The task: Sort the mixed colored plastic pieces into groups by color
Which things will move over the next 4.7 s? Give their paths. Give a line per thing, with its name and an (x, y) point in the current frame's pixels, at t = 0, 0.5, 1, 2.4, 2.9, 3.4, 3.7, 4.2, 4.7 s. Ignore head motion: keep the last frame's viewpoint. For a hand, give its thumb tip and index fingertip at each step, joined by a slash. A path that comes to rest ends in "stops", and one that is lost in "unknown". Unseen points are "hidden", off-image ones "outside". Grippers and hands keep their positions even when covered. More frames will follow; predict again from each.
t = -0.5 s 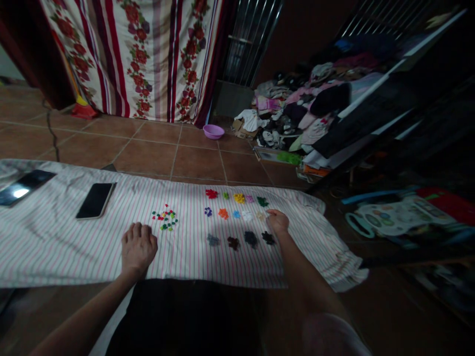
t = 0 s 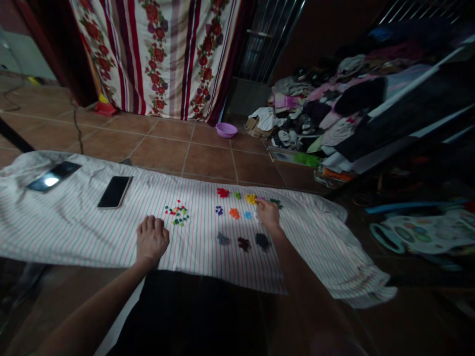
small dark green plastic piece: (187, 217) (187, 217) (187, 217) hidden (279, 206) hidden hidden hidden hidden
right hand: (261, 206)/(254, 202) (200, 213)/(194, 211) (190, 218)/(184, 217) unknown

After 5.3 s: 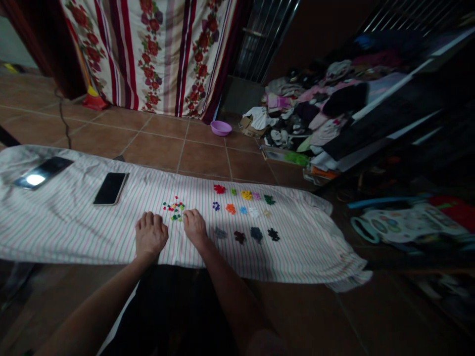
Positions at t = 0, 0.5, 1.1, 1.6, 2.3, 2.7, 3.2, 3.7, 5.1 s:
small dark green plastic piece: (183, 215) (186, 213) (220, 206) (276, 204) hidden hidden hidden hidden hidden
right hand: (185, 217)/(181, 215) (188, 214)/(185, 214) (222, 209)/(218, 206) (277, 206)/(274, 203) unknown

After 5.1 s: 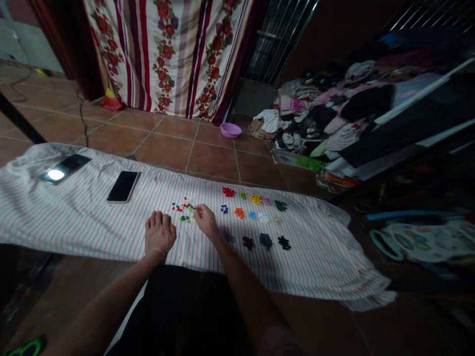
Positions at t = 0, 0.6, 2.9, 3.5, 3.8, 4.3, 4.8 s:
small dark green plastic piece: (194, 209) (233, 208) hidden hidden hidden hidden hidden
small dark green plastic piece: hidden hidden (192, 207) (192, 207) (192, 207) (195, 206) (207, 203)
right hand: (196, 211)/(193, 210) (233, 212)/(233, 210) (254, 201)/(251, 200) (199, 209)/(192, 207) (195, 210)/(189, 207) (197, 209)/(193, 207) (209, 207)/(205, 204)

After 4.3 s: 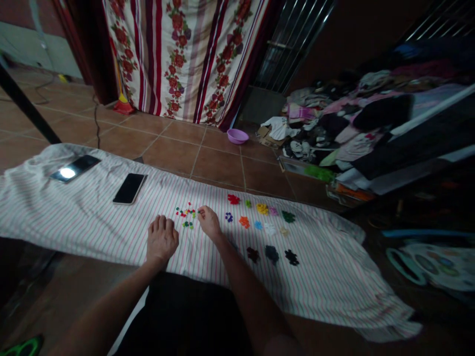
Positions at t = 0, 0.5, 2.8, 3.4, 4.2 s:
small dark green plastic piece: (198, 212) (210, 209) hidden hidden hidden
right hand: (200, 214)/(197, 212) (212, 214)/(208, 210) (283, 218)/(280, 215) (219, 218)/(215, 216) (193, 223)/(187, 221)

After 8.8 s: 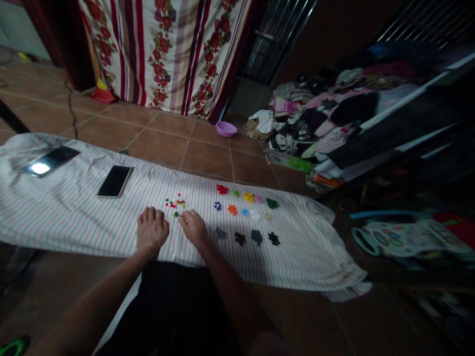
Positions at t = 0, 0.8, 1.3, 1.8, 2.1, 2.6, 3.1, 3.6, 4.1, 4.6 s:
small light green plastic piece: (180, 216) (210, 203) (237, 195) hidden hidden hidden hidden hidden hidden hidden
right hand: (180, 219)/(179, 219) (212, 206)/(208, 204) (239, 198)/(235, 197) unknown

